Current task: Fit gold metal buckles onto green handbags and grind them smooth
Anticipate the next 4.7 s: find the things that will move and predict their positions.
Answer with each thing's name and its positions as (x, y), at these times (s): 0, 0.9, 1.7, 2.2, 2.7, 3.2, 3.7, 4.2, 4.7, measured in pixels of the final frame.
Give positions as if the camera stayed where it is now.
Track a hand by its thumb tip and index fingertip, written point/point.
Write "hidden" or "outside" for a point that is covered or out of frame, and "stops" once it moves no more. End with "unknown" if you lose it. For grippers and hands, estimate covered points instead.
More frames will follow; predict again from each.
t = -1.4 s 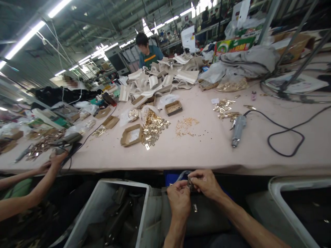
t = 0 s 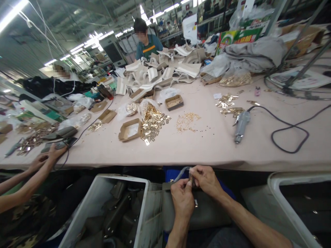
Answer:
olive green handbag: (199, 210) hidden hidden (192, 200) (195, 206) (196, 206) (196, 206) (199, 207) (200, 207)
gold metal buckle plate: hidden (150, 141) (153, 145) (163, 145) (188, 172) (187, 174) (186, 174) (187, 177) (187, 180)
right hand: (190, 168)/(191, 176) (152, 141)/(152, 140) (157, 145)/(156, 145) (164, 148)/(161, 145) (187, 168)/(187, 168) (187, 169)/(187, 169) (186, 169)/(187, 170) (188, 171)/(188, 173) (188, 172)/(187, 174)

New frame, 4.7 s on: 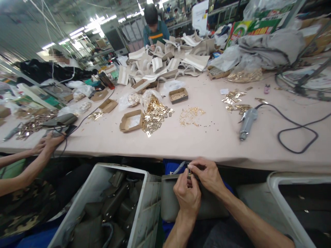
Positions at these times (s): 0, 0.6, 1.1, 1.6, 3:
left hand: (191, 176)/(190, 168) (191, 178)/(189, 170) (193, 179)/(191, 171) (193, 177)/(191, 169) (193, 173)/(195, 174)
right hand: (190, 165)/(190, 167) (193, 170)/(187, 168) stops

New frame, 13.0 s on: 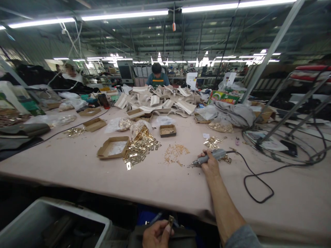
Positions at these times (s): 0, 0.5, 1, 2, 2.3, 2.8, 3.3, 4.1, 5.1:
olive green handbag: hidden hidden (174, 240) outside outside outside outside outside (163, 241)
gold metal buckle plate: hidden hidden (171, 219) (170, 225) (170, 226) (169, 226) (167, 229) (173, 223) (170, 213)
gray corded rotary tool: (210, 157) (211, 157) (213, 159) (197, 198) (196, 199) (193, 207) (180, 210) (217, 153) (210, 158)
right hand: (208, 148)/(209, 151) (208, 148)/(209, 151) (210, 149)/(212, 152) (183, 195)/(187, 193) (181, 196)/(184, 194) (174, 210)/(177, 204) (160, 223)/(166, 216) (212, 144)/(214, 146) (208, 150)/(209, 152)

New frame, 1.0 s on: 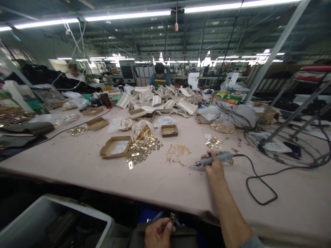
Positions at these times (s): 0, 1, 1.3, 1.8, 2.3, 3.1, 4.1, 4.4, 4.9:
olive green handbag: (176, 239) outside outside outside outside outside (164, 239) stops
gold metal buckle plate: (172, 218) (172, 224) (172, 225) (171, 225) (168, 228) (174, 222) (172, 212) stops
gray corded rotary tool: (215, 159) (199, 198) (198, 199) (195, 206) (182, 210) (219, 154) (212, 158) stops
left hand: (171, 221)/(174, 224) (170, 228)/(175, 230) (170, 229)/(175, 230) (170, 229)/(174, 229) (170, 230)/(172, 234) (170, 234)/(171, 220) (171, 222)/(170, 209) stops
right hand: (212, 149)/(214, 152) (185, 194)/(189, 193) (183, 196)/(186, 194) (176, 209)/(180, 204) (162, 221)/(168, 214) (214, 144)/(216, 146) (209, 150)/(211, 152) stops

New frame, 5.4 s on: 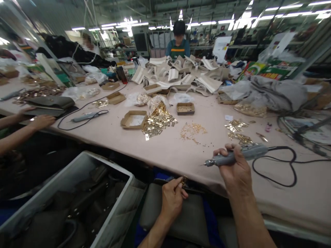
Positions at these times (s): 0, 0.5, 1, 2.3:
olive green handbag: (182, 214) (179, 219) (177, 219) (175, 221)
gray corded rotary tool: (237, 156) (213, 173) (207, 174) (213, 179)
left hand: (182, 183)/(187, 179) (181, 185)/(187, 185) (180, 186)/(186, 185) (181, 189)/(183, 186)
right hand: (235, 147)/(235, 147) (203, 167)/(205, 165) (195, 170)/(198, 166) (198, 185)/(200, 177)

